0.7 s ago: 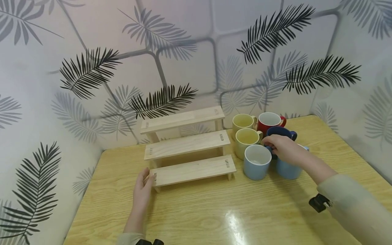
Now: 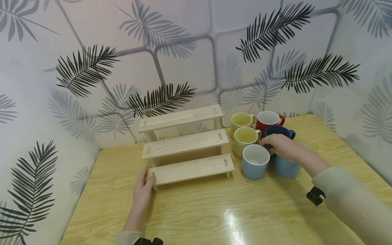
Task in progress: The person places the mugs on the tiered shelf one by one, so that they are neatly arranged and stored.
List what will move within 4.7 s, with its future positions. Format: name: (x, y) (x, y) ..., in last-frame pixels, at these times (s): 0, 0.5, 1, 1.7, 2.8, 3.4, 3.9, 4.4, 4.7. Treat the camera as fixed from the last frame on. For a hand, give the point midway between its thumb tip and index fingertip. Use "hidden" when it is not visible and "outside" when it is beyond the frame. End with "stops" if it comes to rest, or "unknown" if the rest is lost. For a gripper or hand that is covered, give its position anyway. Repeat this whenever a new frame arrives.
light blue mug: (255, 162) (255, 163) (252, 164) (249, 165) (250, 167) (246, 157) (226, 140) (194, 125) (177, 119)
right hand: (258, 149) (259, 153) (257, 152) (254, 153) (259, 159) (257, 148) (240, 132) (209, 118) (191, 112)

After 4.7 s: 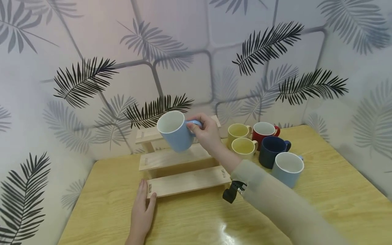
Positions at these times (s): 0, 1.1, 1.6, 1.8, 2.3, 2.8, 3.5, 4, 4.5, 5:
light blue mug: (175, 131) (152, 122) (155, 120) stops
right hand: (189, 123) (164, 113) (168, 111) (169, 111) (171, 112) (180, 117) (202, 139) (214, 154) (232, 163) (251, 162)

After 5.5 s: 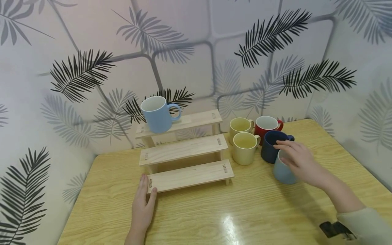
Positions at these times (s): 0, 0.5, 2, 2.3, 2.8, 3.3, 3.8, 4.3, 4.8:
light blue mug: (287, 167) (287, 167) (289, 166) (287, 167) (282, 168) (272, 169) (253, 164) (229, 146) (209, 120)
right hand: (271, 151) (298, 146) (294, 152) (294, 155) (290, 157) (277, 157) (260, 153) (237, 135) (218, 110)

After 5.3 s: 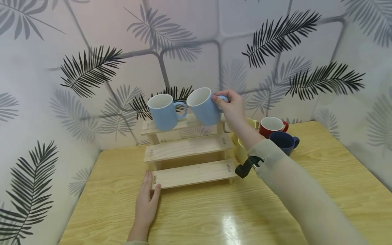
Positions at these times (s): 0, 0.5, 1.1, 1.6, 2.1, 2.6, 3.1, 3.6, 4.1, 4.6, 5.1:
right hand: (213, 98) (210, 95) (217, 97) (219, 99) (240, 113) (263, 126) (284, 130) (288, 133) (286, 136) (288, 141) (287, 143)

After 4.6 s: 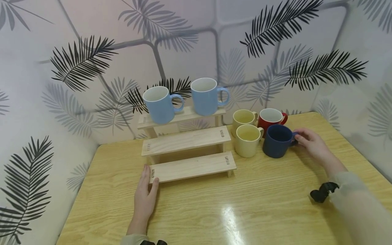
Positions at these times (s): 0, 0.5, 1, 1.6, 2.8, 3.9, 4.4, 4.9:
navy blue mug: (277, 141) (276, 141) (277, 135) (263, 130) (174, 135) (163, 136) stops
right hand: (287, 133) (286, 134) (289, 128) (277, 122) (193, 126) (181, 126) stops

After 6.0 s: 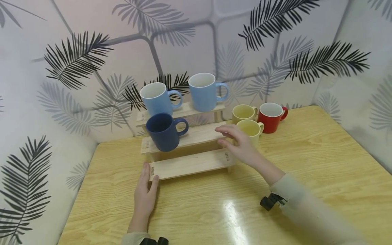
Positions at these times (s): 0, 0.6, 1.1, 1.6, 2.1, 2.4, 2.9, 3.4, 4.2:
right hand: (217, 135) (251, 122) (254, 121) (252, 124) (256, 127) (259, 130) (259, 133) (257, 134) (255, 126)

